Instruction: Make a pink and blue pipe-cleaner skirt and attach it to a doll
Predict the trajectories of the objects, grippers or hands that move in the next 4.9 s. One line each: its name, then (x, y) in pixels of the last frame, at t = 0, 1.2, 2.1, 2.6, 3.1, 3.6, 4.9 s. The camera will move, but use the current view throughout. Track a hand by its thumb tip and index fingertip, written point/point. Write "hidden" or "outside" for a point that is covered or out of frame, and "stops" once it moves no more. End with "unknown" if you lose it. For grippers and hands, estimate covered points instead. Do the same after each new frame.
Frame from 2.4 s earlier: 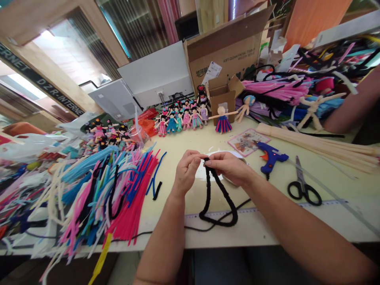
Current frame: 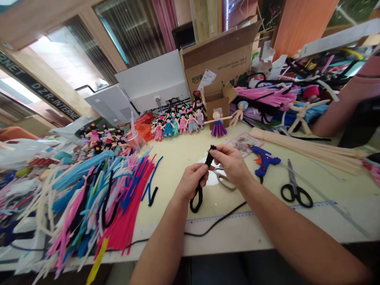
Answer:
black pipe-cleaner loop: (202, 179) (207, 191) (205, 198) (203, 203) (203, 200) stops
translucent glue stick: hidden hidden hidden hidden (129, 121) (82, 112) hidden
right hand: (210, 151)/(211, 154) (206, 154)/(210, 158) (201, 161)/(205, 166) (200, 162)/(203, 166) (201, 160)/(204, 163) stops

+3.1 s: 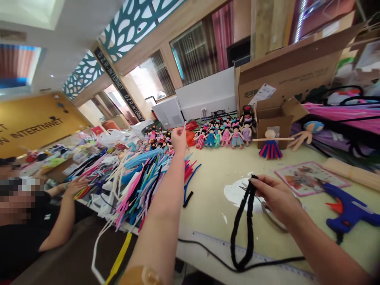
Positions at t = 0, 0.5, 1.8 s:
translucent glue stick: (183, 127) (156, 117) hidden
left hand: (185, 130)/(184, 129) (168, 121)/(168, 120) (94, 172)/(91, 173)

